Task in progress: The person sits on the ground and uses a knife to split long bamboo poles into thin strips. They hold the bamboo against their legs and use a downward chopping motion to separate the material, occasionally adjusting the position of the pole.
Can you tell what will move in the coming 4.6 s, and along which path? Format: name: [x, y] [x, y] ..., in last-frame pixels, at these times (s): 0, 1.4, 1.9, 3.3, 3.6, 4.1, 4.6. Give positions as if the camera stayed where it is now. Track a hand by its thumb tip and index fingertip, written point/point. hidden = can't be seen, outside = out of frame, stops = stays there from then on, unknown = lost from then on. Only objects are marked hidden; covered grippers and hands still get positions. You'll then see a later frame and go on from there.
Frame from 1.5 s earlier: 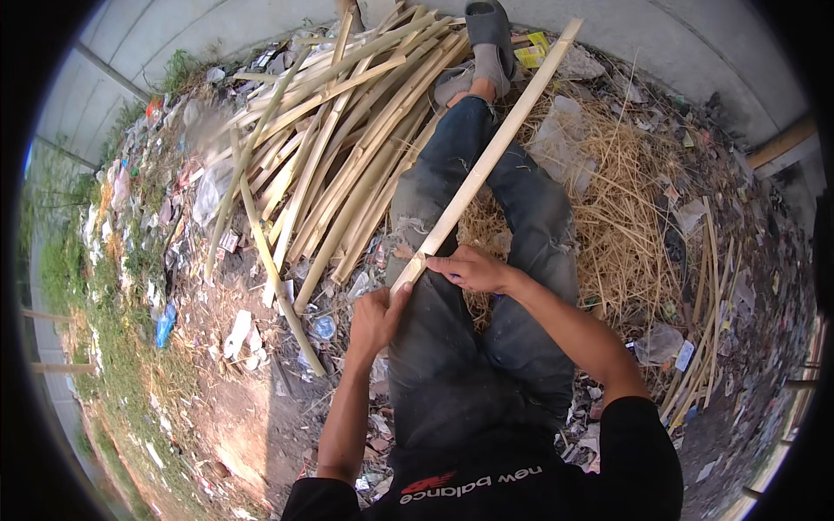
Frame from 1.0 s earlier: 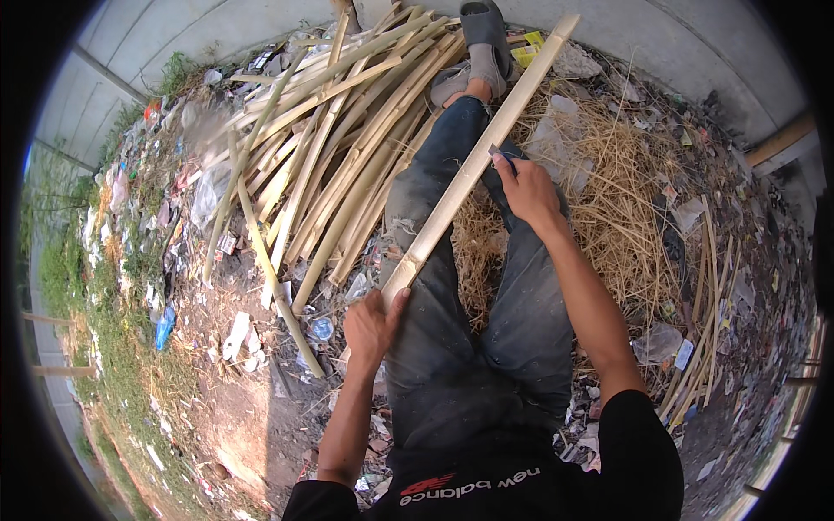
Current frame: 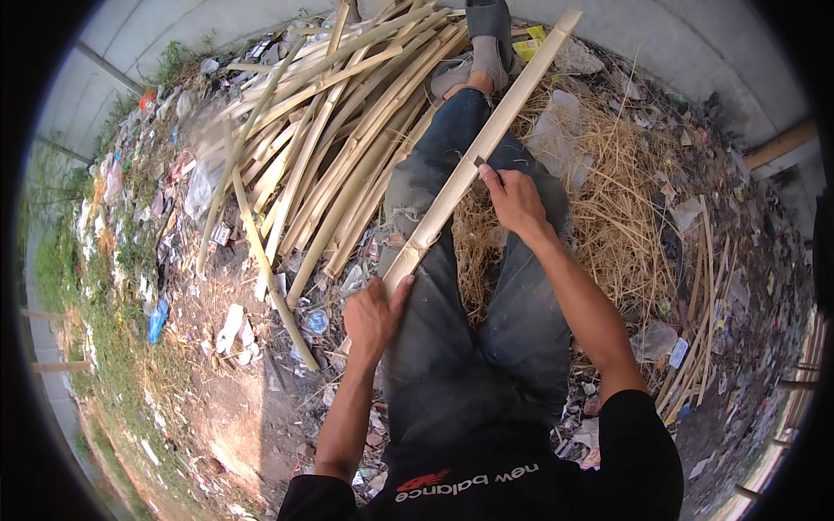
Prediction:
long flat bamboo strip: [455, 190] [451, 192] [450, 193] [451, 192] [449, 193] [424, 193] [457, 215]
blue-handled utility knife: [487, 169] [448, 229] [439, 248] [469, 237] [431, 259] [414, 259] [628, 93]
left hand: [411, 278]/[380, 300] [407, 280]/[379, 303] [408, 280]/[380, 301] [408, 284]/[379, 306] [409, 284]/[377, 305] [378, 316]/[350, 336] [348, 367]/[326, 377]
right hand: [477, 172]/[492, 197] [452, 232]/[463, 254] [425, 250]/[451, 264] [462, 242]/[484, 243] [425, 265]/[451, 268] [407, 267]/[439, 260] [623, 87]/[628, 115]

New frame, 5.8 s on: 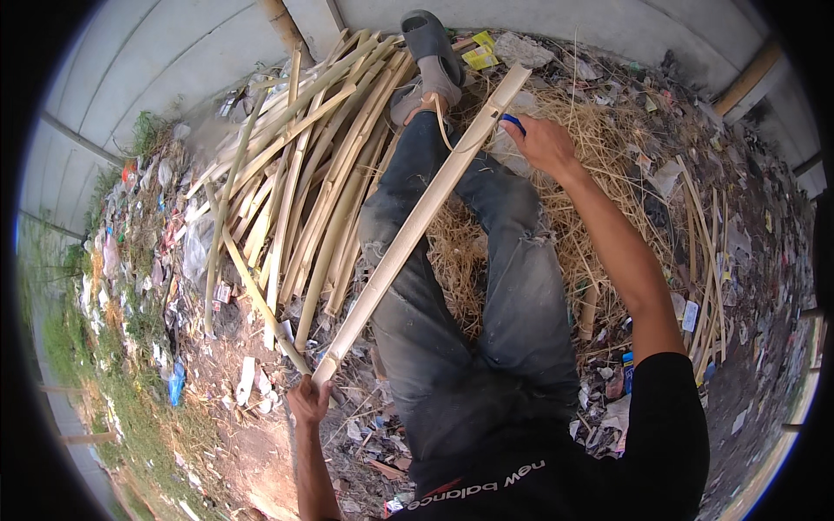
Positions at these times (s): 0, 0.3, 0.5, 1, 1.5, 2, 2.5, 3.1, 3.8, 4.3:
long flat bamboo strip: [416, 227] [423, 232] [408, 251] [431, 219] [431, 216] [423, 217] [417, 212] [413, 220] [418, 201] [432, 207]
blue-handled utility knife: [512, 121] [450, 236] [631, 86] [534, 127] [555, 123] [549, 124] [496, 115] [452, 171] [422, 252] [496, 110]
left hand: [332, 380]/[313, 391] [331, 384]/[312, 396] [309, 415]/[294, 421] [335, 370]/[320, 382] [333, 371]/[320, 379] [330, 370]/[322, 385] [321, 362]/[318, 385] [328, 367]/[326, 391] [360, 321]/[360, 352] [340, 340]/[339, 368]
right hand: [506, 123]/[524, 133] [450, 234]/[474, 227] [625, 77]/[621, 111] [521, 125]/[530, 141] [535, 93]/[532, 104] [539, 116]/[538, 131] [496, 117]/[503, 136] [456, 166]/[468, 181] [429, 233]/[446, 245] [496, 110]/[502, 130]

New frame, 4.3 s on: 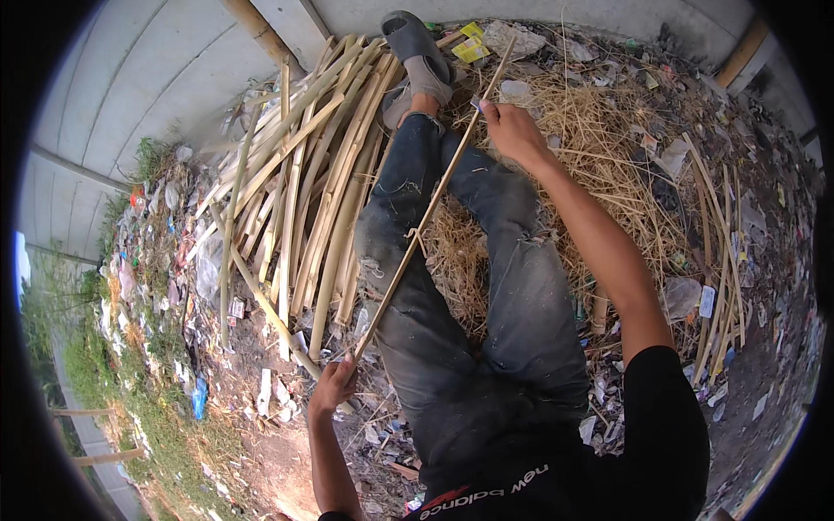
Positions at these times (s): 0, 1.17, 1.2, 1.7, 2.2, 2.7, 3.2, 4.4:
long flat bamboo strip: [429, 212] [416, 200] [416, 196] [427, 198] [427, 197] [413, 205] [419, 206] [418, 215]
blue-handled utility knife: [483, 106] [436, 195] [434, 195] [473, 100] [448, 157] [403, 264] [409, 230] [411, 318]
left hand: [348, 352]/[349, 379] [354, 338]/[359, 366] [355, 336]/[361, 364] [351, 338]/[351, 368] [352, 338]/[355, 367] [368, 320]/[373, 349] [372, 314]/[379, 347] [378, 316]/[386, 357]
right hand: [483, 106]/[493, 125] [448, 167]/[466, 185] [440, 184]/[461, 199] [477, 98]/[488, 118] [452, 153]/[467, 171] [396, 265]/[415, 273] [411, 228]/[430, 239] [407, 313]/[430, 317]

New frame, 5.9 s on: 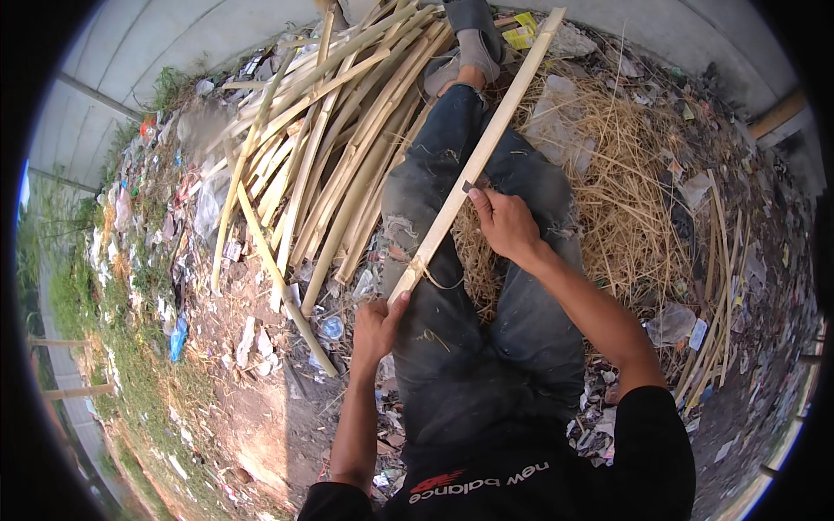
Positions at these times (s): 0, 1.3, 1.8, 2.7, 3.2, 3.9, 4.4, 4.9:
blue-handled utility knife: [474, 191] [445, 249] [445, 248] [476, 170] [472, 169] [444, 223] [578, 96] [535, 118]
left hand: [407, 290]/[388, 322] [413, 289]/[391, 314] [399, 280]/[388, 321] [384, 272]/[381, 310] [375, 284]/[369, 318] [343, 330]/[336, 357] [331, 355]/[324, 376] [334, 356]/[324, 377]
right hand: [473, 189]/[484, 206] [427, 263]/[448, 265] [430, 256]/[449, 261] [467, 171]/[482, 174] [462, 173]/[481, 181] [440, 230]/[459, 223] [579, 93]/[572, 110] [536, 116]/[540, 135]

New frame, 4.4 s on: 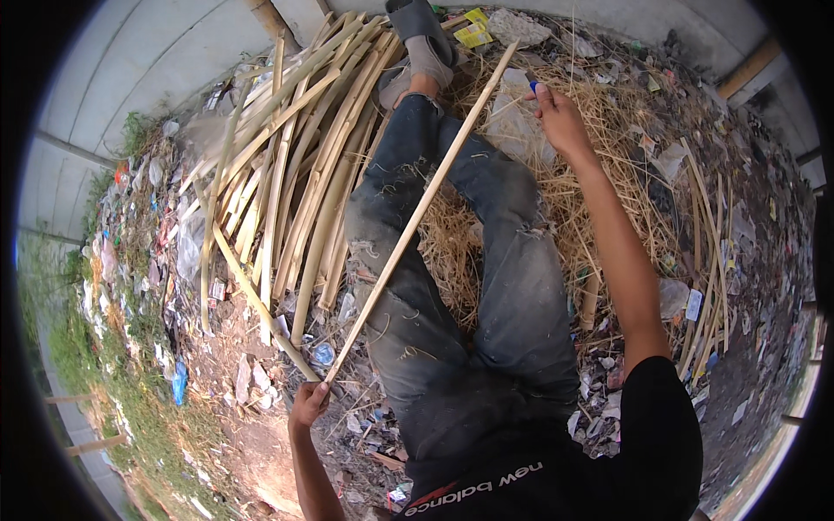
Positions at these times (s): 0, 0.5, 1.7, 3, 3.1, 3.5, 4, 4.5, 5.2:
long flat bamboo strip: [417, 216] [420, 220] [423, 205] [412, 217] [417, 216] [412, 215] [398, 212] [398, 241] [412, 231]
blue-handled utility knife: [536, 89] [493, 118] [425, 304] [414, 277] [434, 232] [406, 297] [393, 309] [428, 156] [487, 139]
left hand: [324, 382]/[320, 403] [327, 382]/[320, 404] [386, 326]/[375, 352] [395, 333]/[371, 344] [392, 342]/[370, 352] [393, 339]/[373, 346] [378, 366]/[359, 374] [370, 417]/[355, 425] [367, 384]/[343, 361]
right hand: [536, 85]/[532, 104] [493, 116]/[501, 135] [406, 292]/[431, 310] [410, 285]/[436, 282] [426, 241]/[449, 248] [402, 307]/[428, 301] [390, 314]/[417, 304] [421, 159]/[450, 168] [462, 144]/[483, 158]

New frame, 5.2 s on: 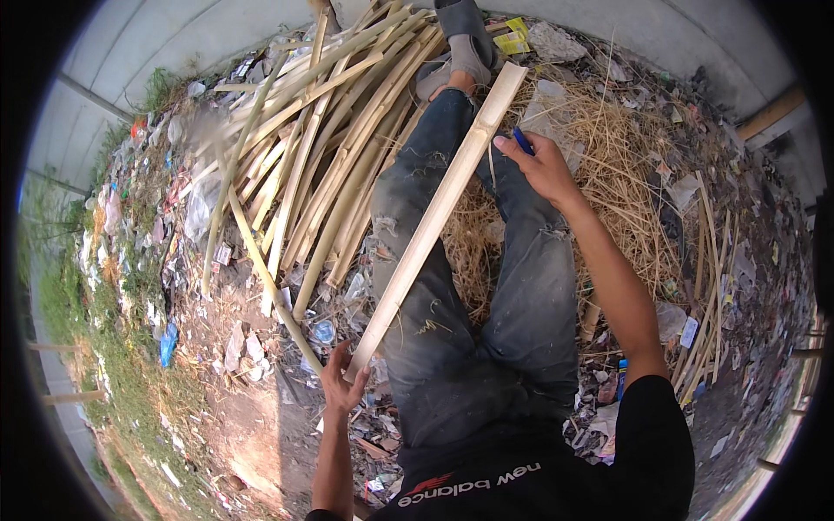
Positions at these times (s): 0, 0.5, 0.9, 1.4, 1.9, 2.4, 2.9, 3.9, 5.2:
long flat bamboo strip: [434, 220] [424, 234] [422, 235] [416, 234] [410, 233] [420, 234] [422, 231] [428, 228] [430, 219]
blue-handled utility knife: [523, 141] [469, 192] [438, 262] [447, 214] [450, 208] [441, 238] [486, 167] [477, 180] [434, 238]
left hand: [369, 366]/[347, 340] [377, 349]/[358, 326] [378, 350]/[362, 332] [371, 354]/[359, 340] [373, 347]/[354, 331] [375, 344]/[356, 328] [370, 349]/[353, 333] [383, 322]/[383, 321] [361, 357]/[351, 334]
right hand: [499, 142]/[515, 159] [452, 195]/[470, 202] [435, 256]/[457, 251] [440, 218]/[464, 223] [442, 213]/[469, 217] [434, 245]/[463, 241] [474, 172]/[500, 169] [449, 191]/[463, 190] [431, 239]/[452, 247]

